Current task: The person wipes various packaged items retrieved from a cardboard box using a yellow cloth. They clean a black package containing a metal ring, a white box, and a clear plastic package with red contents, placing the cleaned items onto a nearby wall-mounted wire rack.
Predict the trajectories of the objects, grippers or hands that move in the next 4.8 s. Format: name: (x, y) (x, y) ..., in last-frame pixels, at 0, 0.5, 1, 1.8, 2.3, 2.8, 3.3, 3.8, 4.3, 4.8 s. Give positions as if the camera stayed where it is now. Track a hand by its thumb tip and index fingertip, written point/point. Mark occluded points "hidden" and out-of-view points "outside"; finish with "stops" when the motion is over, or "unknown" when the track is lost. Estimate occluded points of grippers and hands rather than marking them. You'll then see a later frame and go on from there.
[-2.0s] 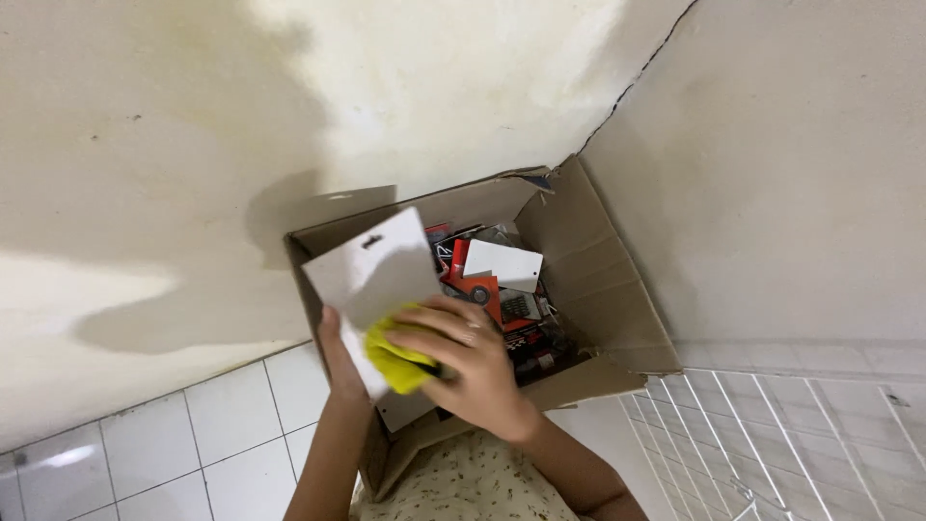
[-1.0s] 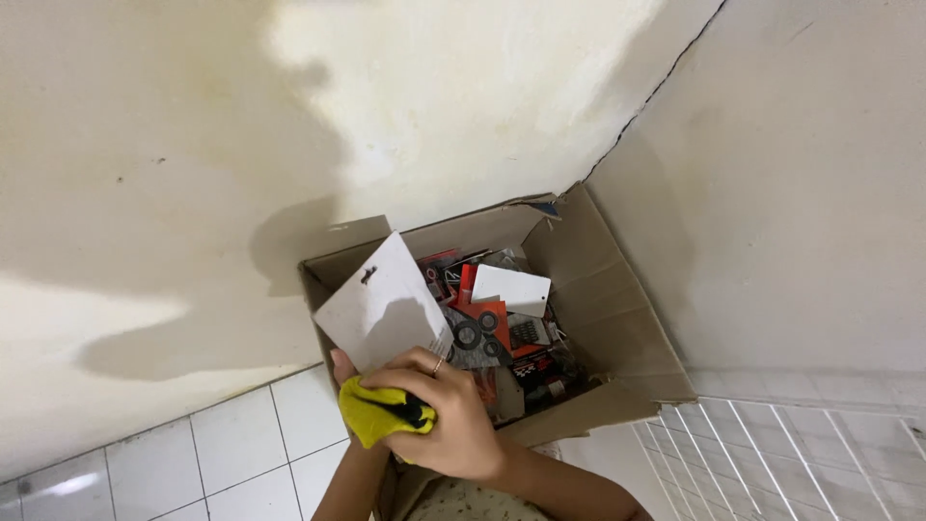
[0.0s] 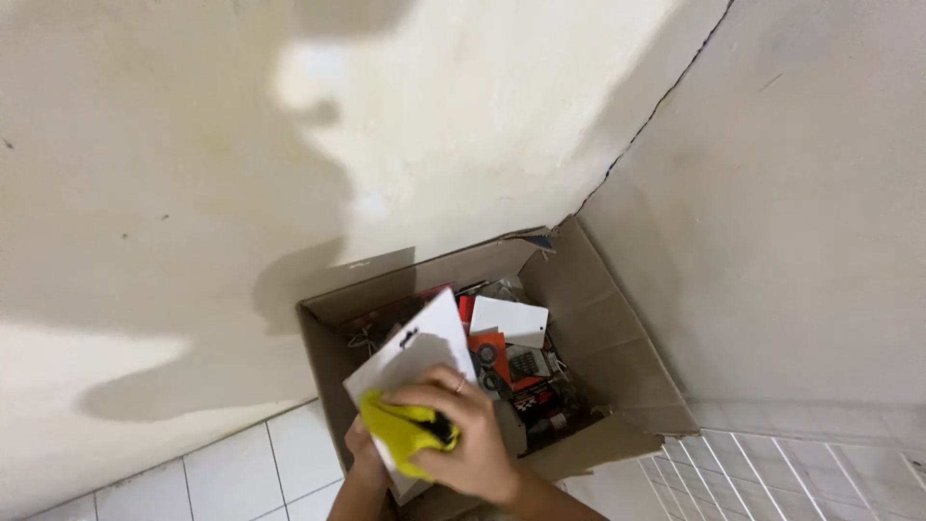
yellow cloth: (405, 430) (430, 376) (476, 344) (446, 360) (430, 368) (403, 465) (411, 506) (442, 491) (399, 364) (408, 373)
black and red metal ring package with white back: (417, 384) (415, 393) (420, 400) (426, 408) (432, 424) (393, 376) (412, 387) (389, 381) (423, 389) (410, 377)
right hand: (422, 434)/(405, 385) (434, 392)/(423, 350) (478, 346)/(472, 308) (447, 380)/(441, 348) (433, 382)/(411, 377) (396, 459)/(392, 438) (419, 514)/(394, 501) (440, 480)/(419, 465) (410, 377)/(407, 343) (420, 363)/(420, 349)

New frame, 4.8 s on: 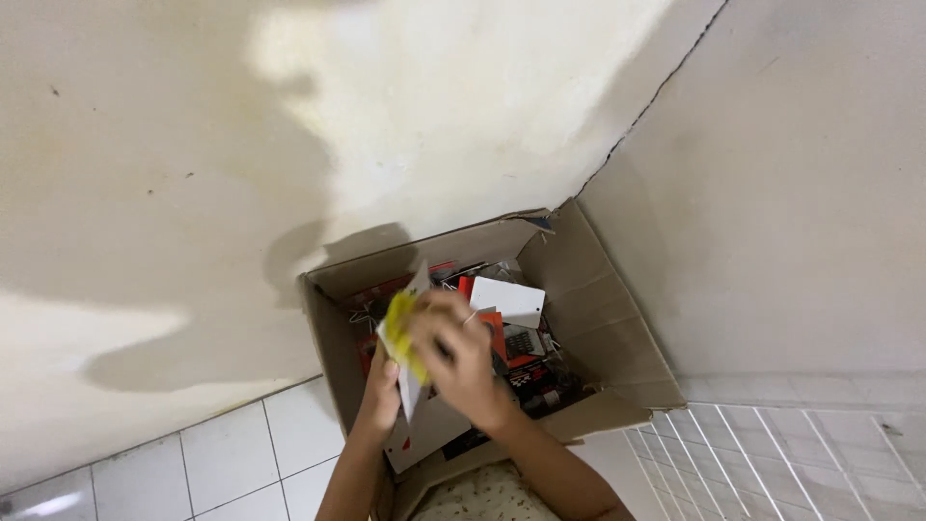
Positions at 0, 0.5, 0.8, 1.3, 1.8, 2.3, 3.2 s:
yellow cloth: (405, 333) (426, 298) (394, 402) (433, 345) (500, 381) (504, 360) (420, 377)
black and red metal ring package with white back: (407, 344) (392, 348) (371, 333) (369, 350) (432, 315) (388, 360) (398, 378)
left hand: (386, 363)/(411, 329) (330, 374)/(369, 317) (344, 382)/(372, 342) (308, 382)/(350, 316) (368, 342)/(338, 291) (306, 354)/(355, 295) (363, 392)/(385, 289)
right hand: (417, 323)/(417, 310) (422, 312)/(430, 303) (406, 378)/(408, 370) (418, 373)/(424, 351) (488, 373)/(491, 343) (495, 359)/(506, 325) (424, 381)/(423, 363)

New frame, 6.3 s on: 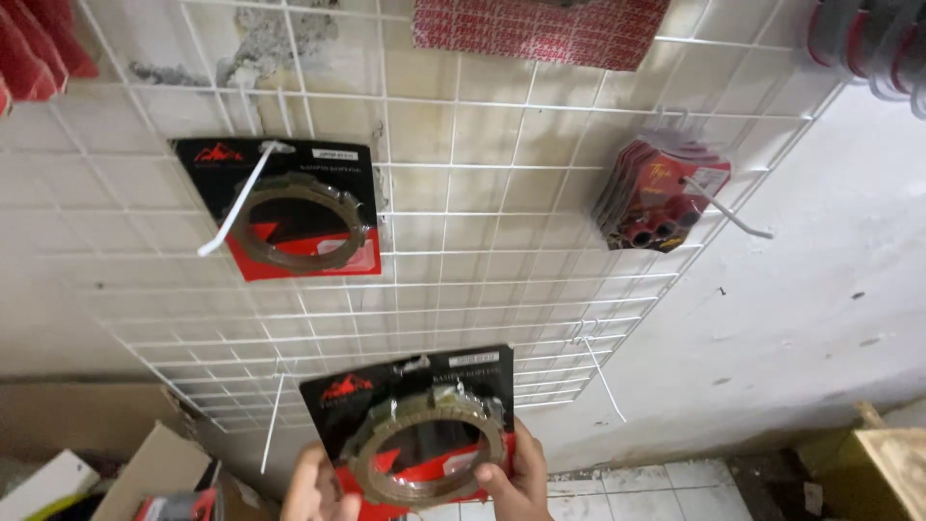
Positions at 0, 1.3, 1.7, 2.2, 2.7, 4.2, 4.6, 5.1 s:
black and red metal ring package with white back: (417, 434) (345, 278) (353, 285) (353, 229) (353, 229) hidden hidden hidden
left hand: (368, 480)/(340, 429) (290, 304)/(228, 258) (301, 323)/(245, 278) (263, 345)/(248, 322) outside outside outside outside
right hand: (481, 466)/(486, 412) (398, 319)/(404, 297) (390, 329)/(411, 310) (392, 367)/(420, 346) (227, 455)/(225, 452) outside outside outside

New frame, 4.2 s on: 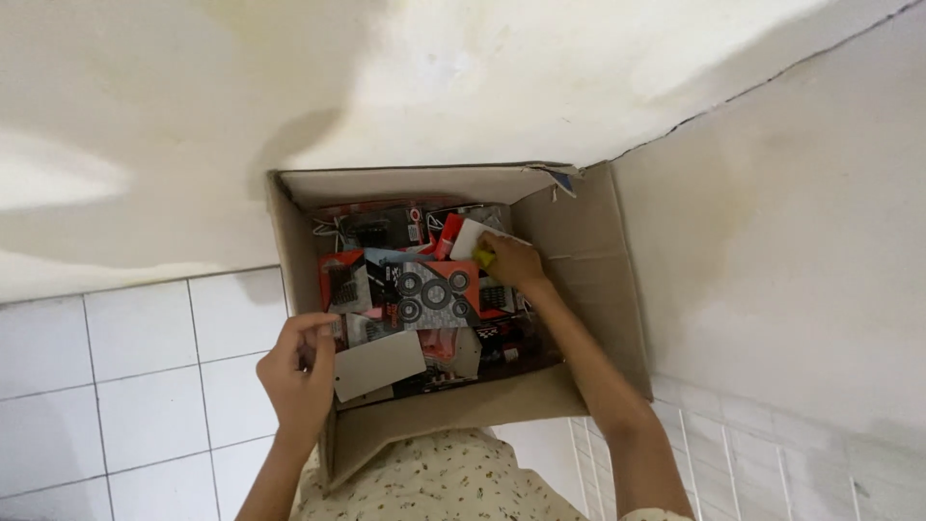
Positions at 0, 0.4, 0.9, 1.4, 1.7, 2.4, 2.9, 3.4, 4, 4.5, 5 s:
yellow cloth: (486, 256) (493, 335) (474, 291) (483, 318) (481, 320) (411, 328) (388, 354) (392, 352) (407, 326) (420, 320) (428, 333)
clear plastic package with red contents: (438, 344) (438, 344) (438, 344) (416, 315) (326, 448) (390, 447) (371, 430) (373, 416) (376, 407) (388, 418) (391, 417)
orange and grey seal pack with white back: (437, 294) (436, 282) (431, 236) stops
left hand: (323, 329)/(329, 320) (326, 318)/(331, 310) (338, 318)/(342, 313) (339, 317)/(343, 311) (385, 344)/(381, 298) (364, 328)/(407, 291) (345, 323)/(396, 286) (344, 315)/(391, 281) (331, 315)/(376, 274) (343, 319)/(386, 280) (341, 319)/(387, 280)
right hand: (480, 262)/(480, 244) (473, 276)/(472, 265) (452, 270)/(448, 247) (460, 311)/(453, 285) (452, 307)/(455, 287) (417, 345)/(417, 313) (395, 377)/(388, 353) (402, 384)/(383, 344) (406, 359)/(395, 301) (418, 338)/(416, 307) (425, 358)/(420, 334)

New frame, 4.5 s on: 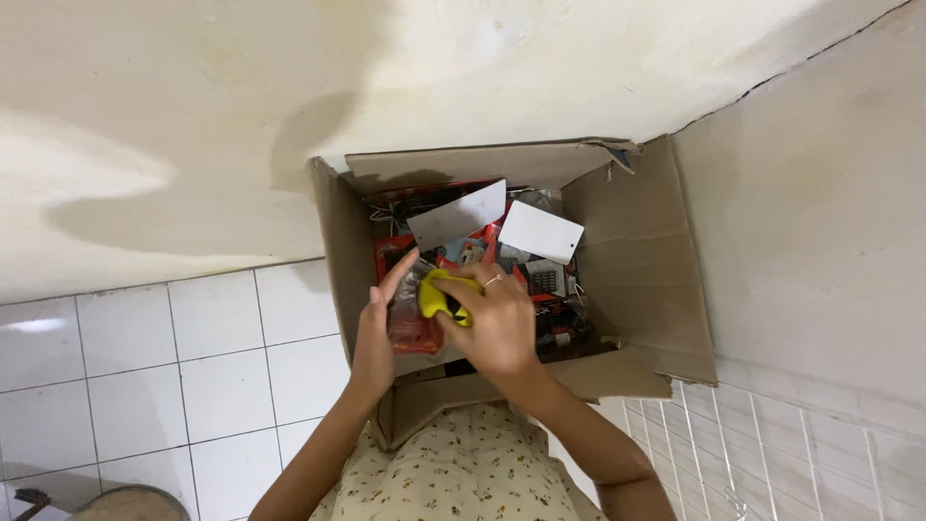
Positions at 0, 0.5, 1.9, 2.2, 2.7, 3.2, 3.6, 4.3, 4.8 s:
yellow cloth: (446, 297) (453, 311) (431, 295) (449, 295) (436, 325) (419, 359) (420, 368) (450, 379) (457, 315)
clear plastic package with red contents: (415, 311) (417, 312) (415, 319) (424, 317) (424, 311) (435, 307) (438, 305) (434, 308) (439, 328)
left hand: (371, 286)/(414, 255) (370, 285)/(415, 255) (372, 284)/(421, 258) (378, 284)/(431, 263) (370, 285)/(420, 258) (396, 286)/(425, 257) (403, 284)/(423, 255) (403, 282)/(424, 250) (425, 292)/(451, 264)
right hand: (444, 313)/(443, 281) (450, 334)/(446, 309) (426, 304)/(438, 296) (441, 309)/(455, 299) (436, 334)/(448, 325) (415, 364)/(424, 355) (424, 375)/(431, 360) (449, 384)/(457, 372) (452, 325)/(468, 316)

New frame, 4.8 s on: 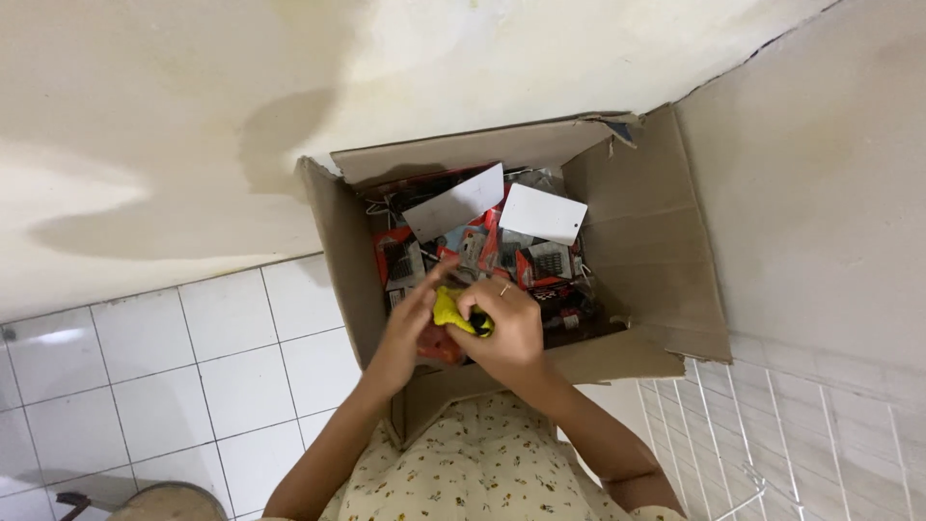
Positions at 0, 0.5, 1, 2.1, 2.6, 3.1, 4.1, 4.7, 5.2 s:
yellow cloth: (457, 311) (479, 298) (488, 290) (453, 300) (465, 297) (436, 339) (417, 340) (452, 343) (467, 303)
clear plastic package with red contents: (440, 326) (443, 318) (441, 314) (430, 320) (434, 321) (421, 308) (430, 304) (418, 301) (422, 316)
left hand: (423, 291)/(449, 260) (421, 296)/(442, 264) (415, 292)/(438, 260) (388, 300)/(425, 259) (386, 293)/(436, 264) (377, 284)/(412, 260) (386, 281)/(425, 257) (388, 285)/(400, 255) (398, 289)/(411, 260)
right hand: (453, 322)/(469, 312) (475, 308)/(491, 295) (482, 294)/(490, 287) (445, 301)/(461, 301) (458, 310)/(475, 307) (438, 344)/(451, 336) (417, 347)/(431, 350) (447, 347)/(460, 344) (465, 291)/(472, 286)

